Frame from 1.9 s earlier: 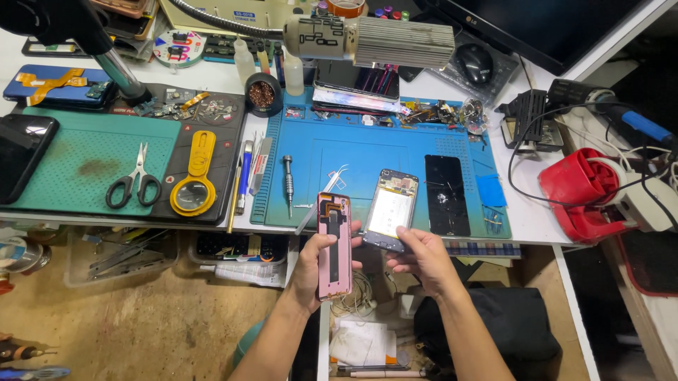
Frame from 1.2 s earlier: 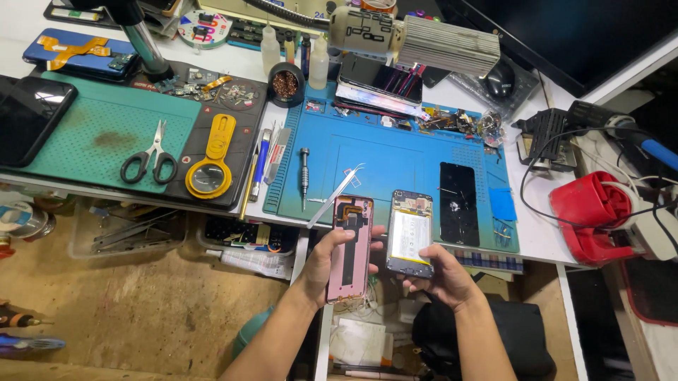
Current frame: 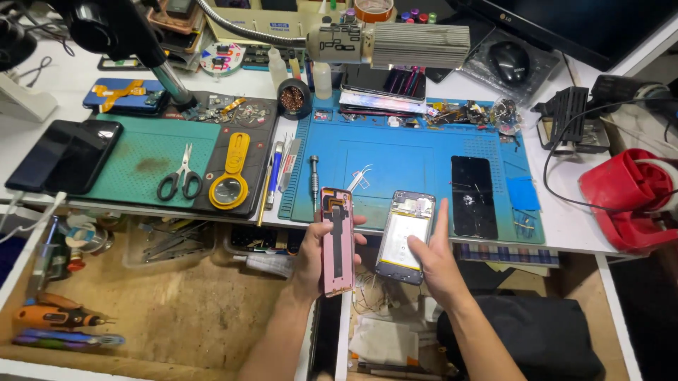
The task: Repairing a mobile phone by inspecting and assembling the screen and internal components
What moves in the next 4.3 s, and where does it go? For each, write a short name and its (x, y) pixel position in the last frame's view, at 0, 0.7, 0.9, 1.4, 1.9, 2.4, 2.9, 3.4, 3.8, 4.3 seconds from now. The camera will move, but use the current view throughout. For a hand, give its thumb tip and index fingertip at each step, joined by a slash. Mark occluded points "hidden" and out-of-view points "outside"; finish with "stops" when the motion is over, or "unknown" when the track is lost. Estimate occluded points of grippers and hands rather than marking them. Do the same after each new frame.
red phone back cover with pink inside: (337, 241) (390, 218) (390, 212) (400, 229) (414, 228) (424, 229) (426, 230) (427, 231) stops
opened phone body with exposed battery: (406, 236) (417, 227) (417, 233) (417, 230) (424, 232) (409, 230) (433, 230) (422, 229) (425, 231) (434, 235)
left hand: (330, 230)/(345, 214) (406, 237)/(383, 205) (406, 233)/(383, 200) (432, 237)/(394, 195) (446, 236)/(404, 184) (456, 246)/(415, 177) (454, 248)/(417, 176) (449, 250)/(417, 178) (450, 252)/(421, 176) (448, 255)/(420, 176)
right hand: (414, 239)/(449, 200) (404, 236)/(405, 235) (415, 243)/(427, 221) (414, 229)/(427, 201) (425, 232)/(430, 207) (422, 228)/(421, 211) (432, 229)/(422, 208) (419, 225)/(410, 206) (421, 224)/(412, 211) (432, 221)/(420, 213)

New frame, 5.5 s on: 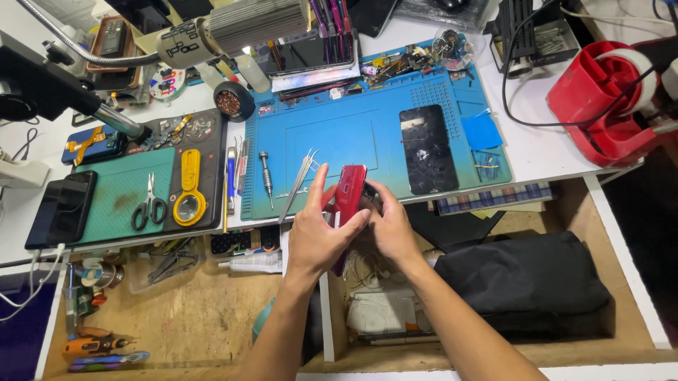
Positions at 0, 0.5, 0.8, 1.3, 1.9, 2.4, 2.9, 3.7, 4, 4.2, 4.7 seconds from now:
red phone back cover with pink inside: (346, 215) (319, 209) (318, 212) (325, 201) (345, 202) (344, 202) (348, 206) stops
opened phone body with exposed battery: (364, 212) (351, 213) (350, 214) (351, 212) (365, 202) (363, 199) (367, 199) (370, 204) (371, 204) (371, 204) (370, 210)
left hand: (366, 214)/(323, 162) (333, 210)/(293, 163) (332, 213)/(295, 170) (342, 202)/(301, 162) (373, 213)/(311, 147) (370, 211)/(306, 146) (372, 217)/(312, 148) (377, 222)/(313, 151) stops
right hand: (361, 205)/(357, 181) (377, 190)/(379, 175) (376, 188)/(380, 172) (362, 207)/(393, 164) (357, 209)/(360, 180) (361, 206)/(354, 181) (361, 203)/(354, 186) (357, 201)/(353, 184) (359, 199)/(353, 183) (360, 199)/(354, 183) (366, 191)/(360, 181)

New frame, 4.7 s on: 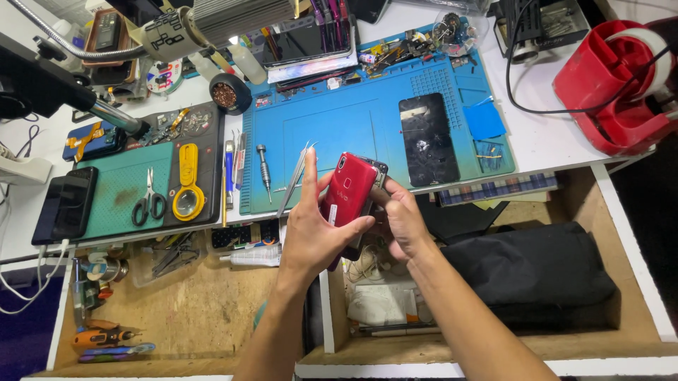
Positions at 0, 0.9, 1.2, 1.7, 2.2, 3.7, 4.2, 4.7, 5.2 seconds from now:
red phone back cover with pink inside: (346, 202) (334, 209) (335, 206) (333, 205) (332, 203) (324, 209) stops
opened phone body with exposed battery: (368, 203) (364, 209) (362, 207) (358, 204) (357, 204) (352, 213) stops
left hand: (373, 221)/(307, 147) (362, 229)/(298, 155) (361, 229)/(298, 155) (360, 222)/(295, 152) (363, 217)/(288, 152) (354, 219)/(277, 162) (359, 222)/(283, 164) stops
right hand: (364, 184)/(358, 174) (365, 196)/(359, 188) (358, 190)/(354, 181) (350, 194)/(346, 181) (348, 193)/(345, 176) (349, 204)/(342, 192) (351, 199)/(342, 192) (352, 192)/(345, 190) (346, 193)/(339, 189)

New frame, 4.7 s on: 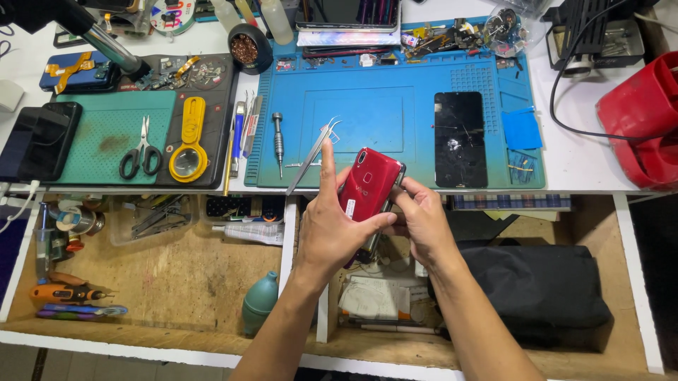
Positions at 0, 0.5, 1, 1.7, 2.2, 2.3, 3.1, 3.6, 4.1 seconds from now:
right hand: (384, 182)/(374, 178) (378, 183)/(369, 177) (375, 186)/(367, 177) (385, 184)/(376, 176) (385, 186)/(374, 182) (391, 186)/(376, 180) (384, 186)/(372, 178) (387, 185)/(375, 178) (375, 193)/(368, 175)

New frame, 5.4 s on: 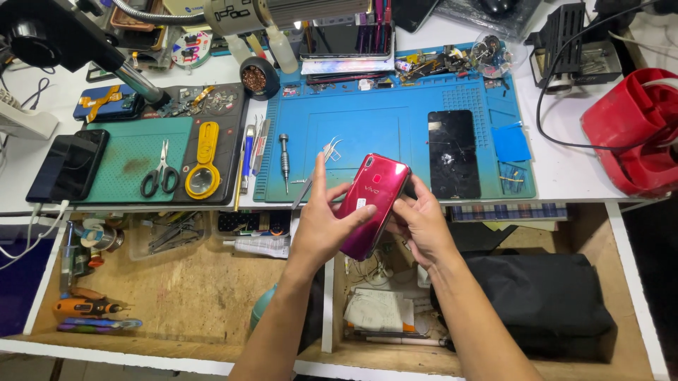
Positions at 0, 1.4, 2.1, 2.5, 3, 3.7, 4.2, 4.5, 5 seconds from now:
red phone back cover with pink inside: (371, 206) (370, 206) (387, 205) (391, 202) (393, 208) (404, 216) (418, 216) stops
opened phone body with exposed battery: (392, 208) (401, 188) (368, 180) (374, 185) (375, 187) (378, 187) (371, 191) stops
left hand: (377, 212)/(316, 155) (371, 211)/(366, 204) (376, 210)/(372, 210) (383, 234)/(383, 209) (382, 253)/(394, 207) (388, 259)/(401, 210) (403, 257)/(408, 221) (399, 267)/(411, 219) (410, 271)/(410, 218)
right hand: (388, 202)/(399, 170) (389, 192)/(391, 176) (431, 179)/(391, 171) (440, 173)/(395, 172) (441, 171)/(394, 178) (443, 176)/(388, 169) (443, 179)/(389, 170) (456, 179)/(391, 165) (454, 181)/(391, 172)

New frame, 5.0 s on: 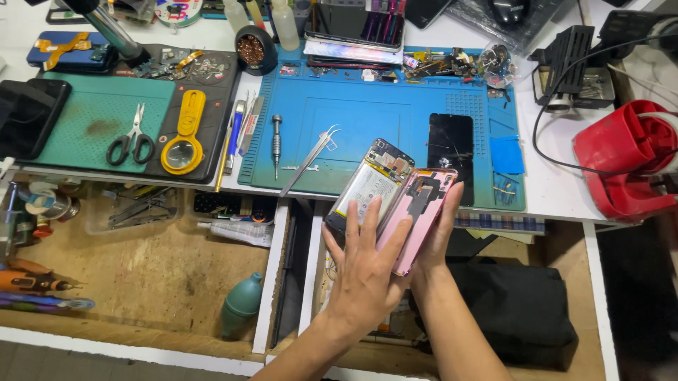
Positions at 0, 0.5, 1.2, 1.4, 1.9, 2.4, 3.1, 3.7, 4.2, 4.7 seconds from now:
opened phone body with exposed battery: (370, 190) (372, 191) (371, 195) (371, 196) (379, 199) stops
curved metal tweezers: (307, 162) (306, 156) (289, 140) (279, 140) (289, 149) stops
small flat metal bracket: (300, 168) (300, 168) (300, 168) (300, 168) (309, 167) (323, 158) hidden hidden hidden (357, 166)
left hand: (401, 273)/(409, 219) (299, 189)/(305, 175) (286, 164)/(283, 167) (277, 160)/(272, 163) (300, 168)/(296, 168) (316, 168)/(320, 161) (310, 160)/(321, 159) (298, 157)/(315, 170) (349, 169)/(349, 180) (352, 172)/(356, 175)
right hand: (461, 187)/(395, 169) (448, 176)/(410, 153) (442, 172)/(401, 157) (445, 172)/(399, 154) (452, 183)/(404, 163) (451, 179)/(399, 162) (454, 174)/(398, 161) (453, 177)/(401, 161) (446, 173)/(397, 153) (444, 173)/(391, 152)

